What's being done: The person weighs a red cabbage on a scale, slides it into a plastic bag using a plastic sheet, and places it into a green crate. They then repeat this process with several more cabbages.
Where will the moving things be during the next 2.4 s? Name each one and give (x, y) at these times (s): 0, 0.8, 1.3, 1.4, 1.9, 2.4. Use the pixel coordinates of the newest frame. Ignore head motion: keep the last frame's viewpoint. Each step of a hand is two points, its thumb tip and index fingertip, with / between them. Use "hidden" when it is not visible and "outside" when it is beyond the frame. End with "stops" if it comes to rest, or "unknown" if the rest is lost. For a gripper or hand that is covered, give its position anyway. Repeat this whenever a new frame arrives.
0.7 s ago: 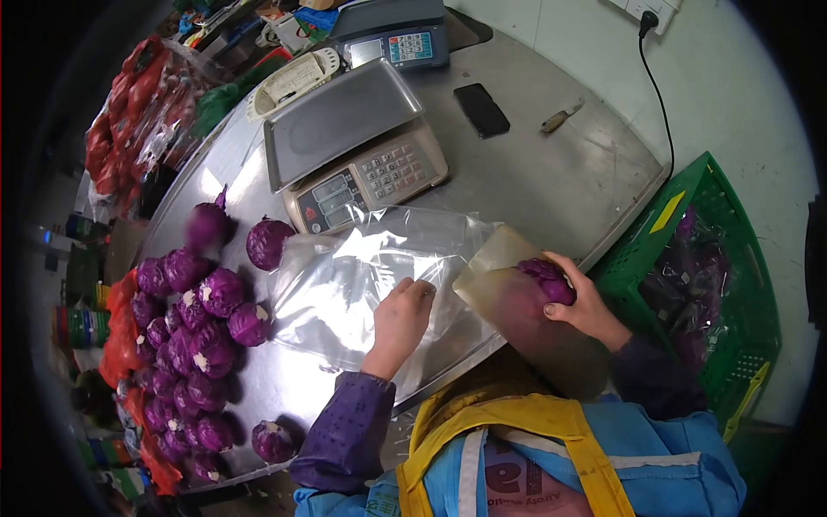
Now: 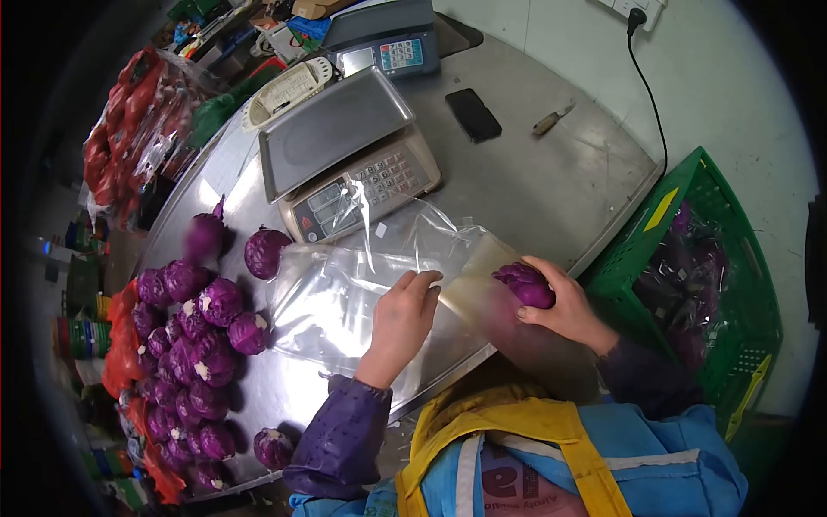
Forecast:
red cabbage: (521, 290) (488, 257) (468, 295) (471, 296) (471, 298) (458, 281)
yellowish translucent plastic sheet: (517, 321) (484, 303) (477, 325) (479, 325) (481, 323) (470, 307)
clear plastic bag: (407, 246) (445, 219) (444, 222) (446, 223) (465, 250) (452, 265)
left hand: (438, 287)/(441, 277) (460, 280)/(471, 274) (418, 298)/(418, 291) (419, 301)/(412, 286) (428, 336)/(424, 335) (450, 353)/(446, 348)
right hand: (518, 318)/(526, 260) (488, 271)/(511, 227) (501, 262)/(497, 259) (503, 264)/(499, 258) (526, 298)/(529, 294) (523, 320)/(527, 320)

